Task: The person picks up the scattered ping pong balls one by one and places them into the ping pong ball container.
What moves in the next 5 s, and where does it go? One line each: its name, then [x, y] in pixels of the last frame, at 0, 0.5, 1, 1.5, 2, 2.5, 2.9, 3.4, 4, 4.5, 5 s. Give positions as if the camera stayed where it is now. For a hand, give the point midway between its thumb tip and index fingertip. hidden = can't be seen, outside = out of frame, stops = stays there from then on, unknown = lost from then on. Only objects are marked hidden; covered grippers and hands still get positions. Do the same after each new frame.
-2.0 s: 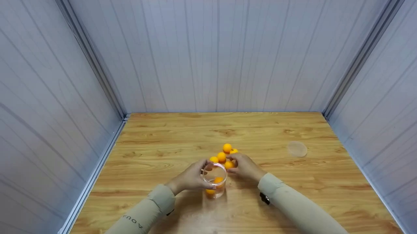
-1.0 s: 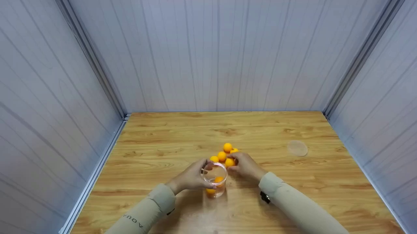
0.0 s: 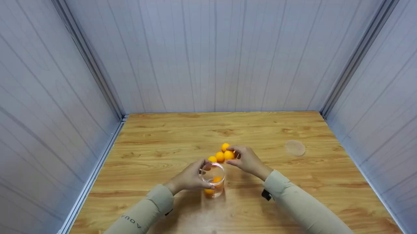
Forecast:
orange ping pong ball: [229, 155] [228, 156] [224, 160] [220, 168] [219, 172] [219, 172] [218, 173] [217, 187] stops
right hand: [225, 155] [223, 156] [219, 161] [217, 169] [215, 172] [215, 173] [214, 173] [215, 172] [219, 166] [227, 161] [230, 160]

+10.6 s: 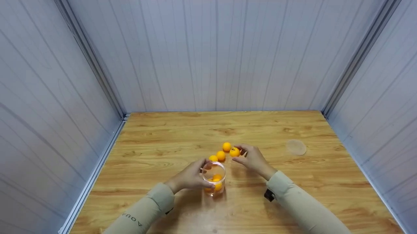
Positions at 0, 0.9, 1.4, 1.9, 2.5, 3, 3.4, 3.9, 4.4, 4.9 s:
orange ping pong ball: [235, 152] [230, 152] [226, 156] [221, 161] [217, 168] [216, 169] [216, 171] [216, 172] [211, 174] [211, 174]
right hand: [231, 152] [226, 152] [221, 156] [218, 162] [213, 168] [213, 169] [213, 171] [212, 170] [213, 169] [219, 163]

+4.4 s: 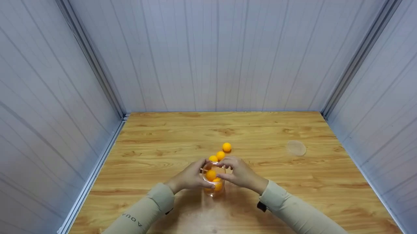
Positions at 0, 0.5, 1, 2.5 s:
right hand: [214, 170] [219, 163] [225, 159] [229, 149]

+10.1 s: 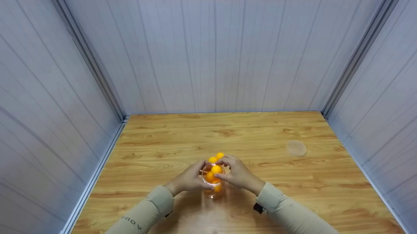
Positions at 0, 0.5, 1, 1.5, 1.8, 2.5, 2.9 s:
right hand: [213, 170] [214, 169] [216, 167] [223, 161] [227, 159] [228, 157] [226, 156]

